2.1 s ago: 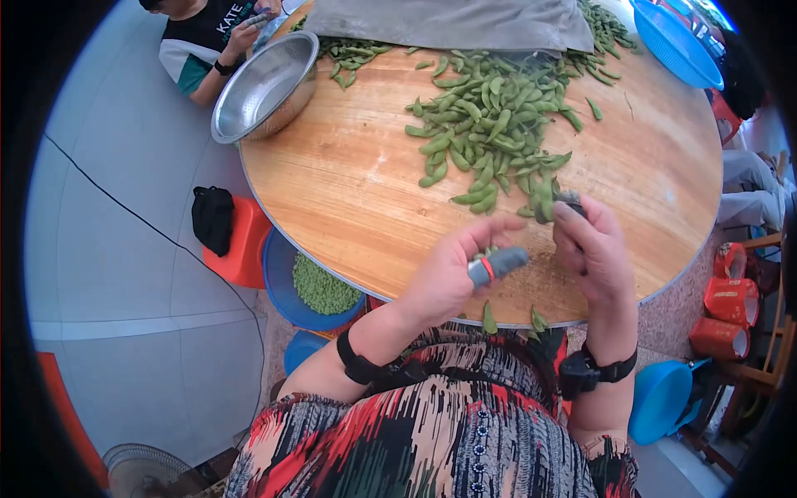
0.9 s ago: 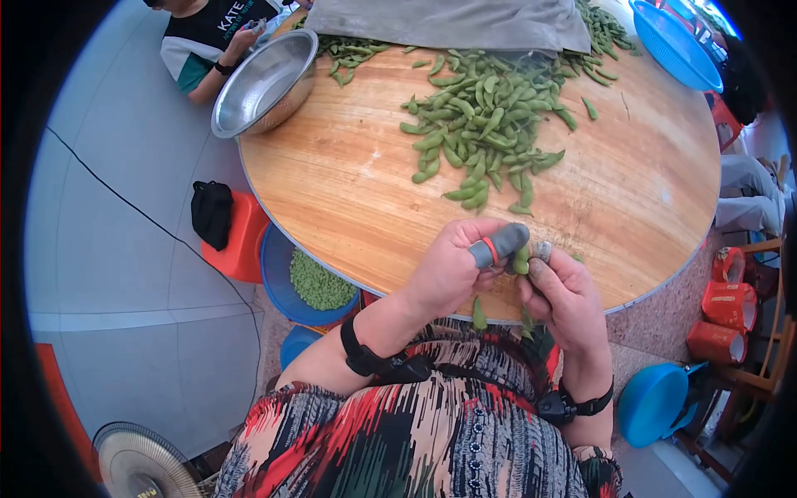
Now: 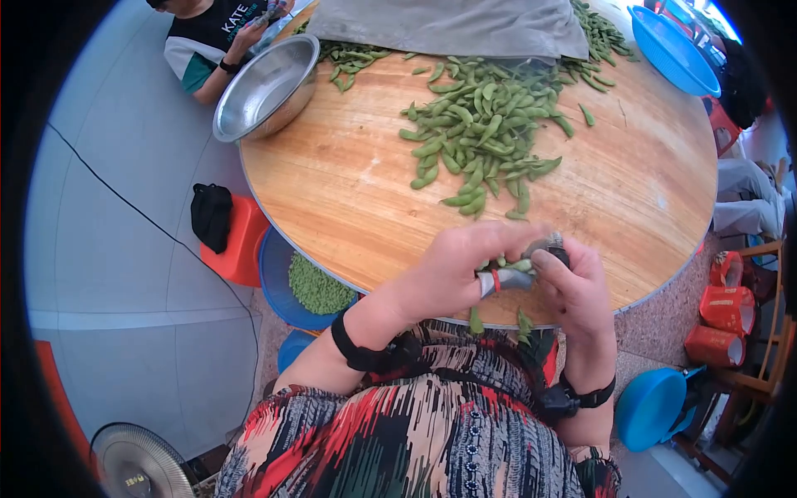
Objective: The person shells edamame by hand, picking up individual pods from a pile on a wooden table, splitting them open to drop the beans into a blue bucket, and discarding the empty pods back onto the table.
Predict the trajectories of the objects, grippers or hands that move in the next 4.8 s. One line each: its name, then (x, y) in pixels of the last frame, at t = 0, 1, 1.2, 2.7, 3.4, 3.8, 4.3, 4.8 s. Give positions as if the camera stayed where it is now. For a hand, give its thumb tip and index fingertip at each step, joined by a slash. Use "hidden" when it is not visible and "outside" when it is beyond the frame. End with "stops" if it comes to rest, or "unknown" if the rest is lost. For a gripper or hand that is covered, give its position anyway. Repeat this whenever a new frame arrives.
green edamame pod: hidden hidden hidden (489, 260) (481, 252) (509, 326) (494, 332) hidden
green edamame pod: hidden hidden hidden (517, 236) (517, 236) (517, 236) (517, 236) (508, 264)
handful of shelled beans: (493, 264) (273, 252) (268, 261) hidden hidden hidden hidden hidden
left hand: (515, 277)/(543, 227) (262, 232)/(274, 217) (258, 251)/(259, 239) (501, 282)/(503, 265) (473, 256)/(489, 226) (482, 310)/(506, 304) (455, 232)/(466, 217) (493, 257)/(504, 241)
right hand: (533, 255)/(531, 255) (511, 238)/(520, 232) (488, 216)/(497, 203) (502, 276)/(494, 286) (528, 245)/(546, 242) (510, 298)/(505, 295) (495, 324)/(495, 297) (518, 256)/(517, 271)

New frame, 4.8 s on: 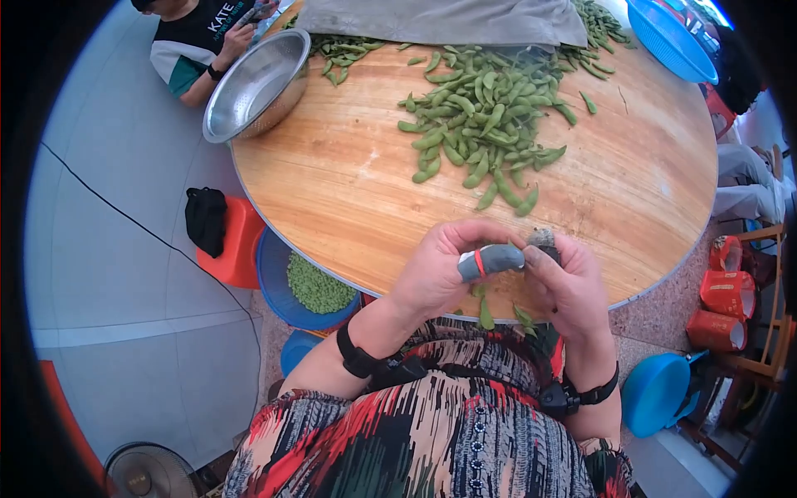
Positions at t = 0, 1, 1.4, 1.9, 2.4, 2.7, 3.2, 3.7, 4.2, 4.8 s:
green edamame pod: (521, 259) (509, 271) (506, 250) (504, 256) (484, 271) hidden hidden hidden hidden hidden
green edamame pod: (528, 202) (528, 202) (528, 202) (528, 202) (528, 202) (530, 198) (527, 241) (518, 236) (493, 238) (455, 253)
left hand: (505, 253)/(515, 236) (500, 250)/(515, 249) (507, 257)/(508, 238) (492, 247)/(503, 234) (476, 243)/(486, 237) (495, 273)/(505, 255) (516, 238)/(527, 217) (518, 230)/(517, 218) (512, 249)/(511, 249) (453, 247)/(463, 220)
right hand: (530, 250)/(528, 265) (525, 267)/(513, 273) (520, 264)/(525, 259) (513, 254)/(508, 265) (500, 275)/(496, 286) (517, 217)/(543, 217) (545, 243)/(532, 258) (530, 257)/(524, 281) (515, 254)/(514, 271) (505, 222)/(509, 212)

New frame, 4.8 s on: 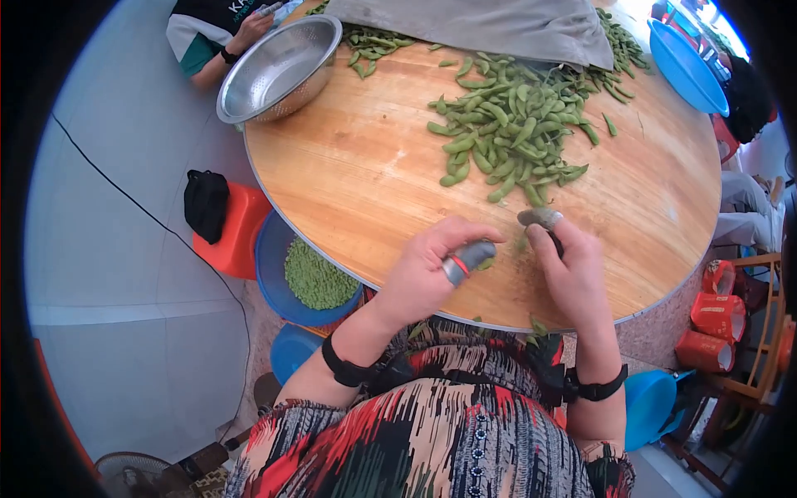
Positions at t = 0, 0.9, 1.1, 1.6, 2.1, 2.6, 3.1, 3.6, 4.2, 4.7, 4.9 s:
green edamame pod: (486, 260) (522, 306) hidden hidden hidden hidden hidden hidden hidden hidden hidden
green edamame pod: hidden hidden (522, 250) (538, 259) (544, 261) (549, 272) (543, 246) (547, 273) hidden hidden hidden
green edamame pod: (533, 195) (533, 195) (533, 195) (533, 195) (533, 195) (533, 195) (533, 195) (533, 195) (539, 200) (533, 238) (532, 239)
left hand: (484, 254)/(496, 228) (518, 278)/(528, 264) (469, 217)/(476, 212) (530, 270)/(533, 247) (540, 249)/(540, 242) (551, 262)/(550, 255) (550, 264)/(559, 226) (530, 279)/(568, 265) (490, 201)/(500, 202) (533, 233)/(539, 232) (541, 234)/(543, 239)
right hand: (534, 233)/(535, 224) (558, 277)/(549, 271) (548, 274)/(541, 251) (531, 279)/(532, 281) (558, 265)/(550, 286) (561, 270)/(553, 283) (562, 254)/(552, 246) (566, 252)/(558, 258) (545, 229)/(554, 219) (549, 262)/(544, 270) (559, 262)/(544, 280)

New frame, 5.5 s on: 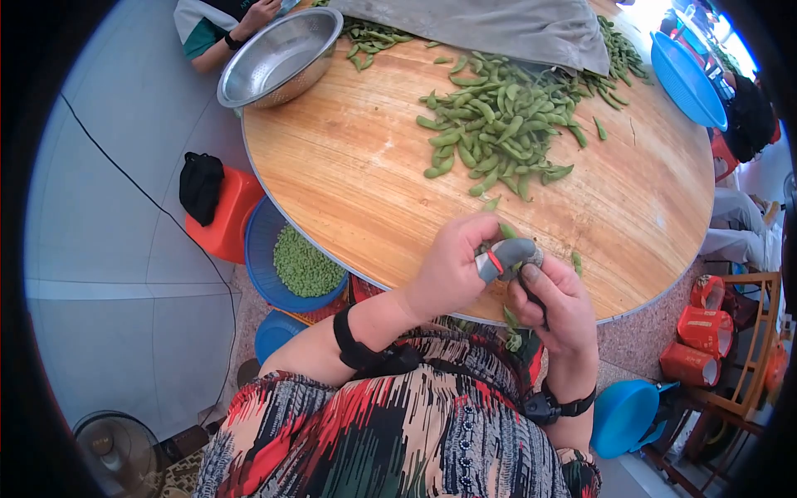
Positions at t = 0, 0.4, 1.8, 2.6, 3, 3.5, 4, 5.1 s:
green edamame pod: (512, 239) (511, 241) (517, 274) (496, 273) (506, 282) hidden hidden hidden
green edamame pod: (491, 204) (491, 204) (491, 204) (491, 204) (491, 204) (488, 210) (490, 238) (509, 241)
left hand: (518, 254)/(514, 252) (530, 272)/(522, 258) (519, 282)/(541, 210) (484, 258)/(495, 243) (483, 249)/(488, 243) (441, 202)/(452, 188) (498, 237)/(502, 231) (498, 244)/(513, 218)
right hand: (530, 266)/(518, 273) (525, 268)/(519, 273) (535, 269)/(531, 268) (513, 249)/(518, 252) (525, 250)/(523, 261) (494, 225)/(513, 226) (518, 257)/(505, 267) (532, 238)/(523, 243)

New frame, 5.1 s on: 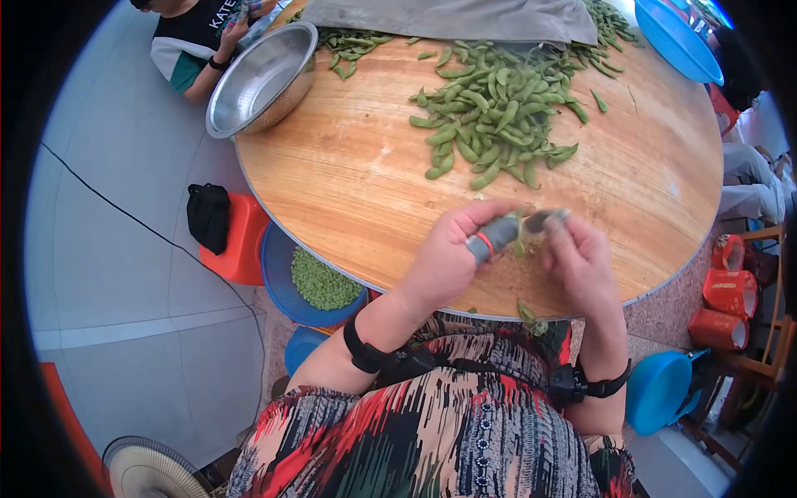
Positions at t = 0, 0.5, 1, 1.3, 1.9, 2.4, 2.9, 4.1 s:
green edamame pod: (521, 234) (532, 293) (457, 353) hidden hidden hidden hidden hidden
green edamame pod: hidden hidden hidden hidden (548, 221) (517, 242) (506, 241) (546, 216)
left hand: (509, 240)/(521, 210) (521, 288)/(535, 267) (401, 238)/(403, 215) (255, 255)/(256, 244) (515, 223)/(515, 192) (519, 226)/(520, 222) (511, 238)/(507, 229) (506, 264)/(518, 238)
right hand: (544, 228)/(536, 233) (539, 246)/(533, 261) (465, 300)/(469, 304) (474, 182)/(503, 182) (563, 236)/(563, 239) (542, 252)/(529, 274) (526, 253)/(514, 262) (565, 204)/(567, 205)

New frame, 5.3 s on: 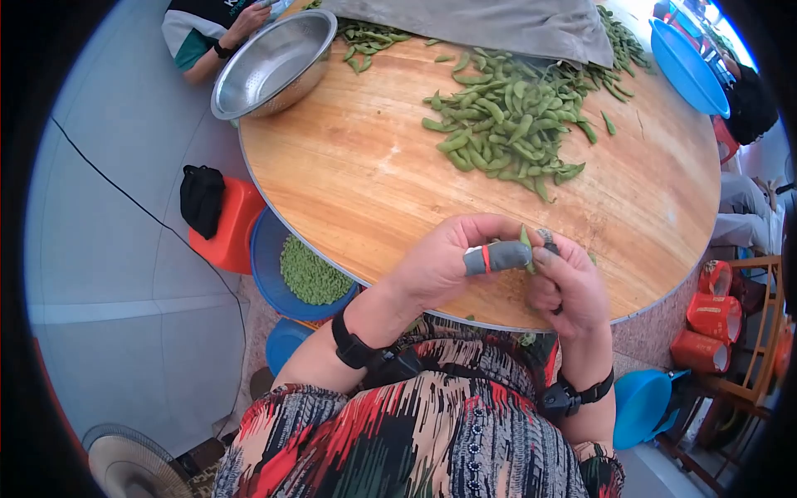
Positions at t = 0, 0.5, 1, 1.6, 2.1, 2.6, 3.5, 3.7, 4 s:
green edamame pod: (527, 249) (511, 239) (520, 264) (525, 237) (520, 270) hidden hidden hidden hidden
green edamame pod: hidden hidden hidden hidden (561, 211) (540, 272) (534, 264) (533, 235) (538, 231)
left hand: (520, 251)/(532, 233) (518, 237)/(507, 224) (521, 248)/(529, 246) (514, 232)/(520, 215) (511, 270)/(532, 260) (535, 257)/(542, 241) (539, 247)/(544, 239) (542, 253)/(537, 230) (530, 234)/(542, 207)
right hand: (540, 246)/(536, 258) (541, 256)/(527, 282) (538, 260)/(519, 262) (542, 240)/(537, 240) (563, 230)/(571, 227) (558, 270)/(543, 273) (538, 277)/(530, 287) (548, 259)/(548, 262) (543, 249)/(546, 250)

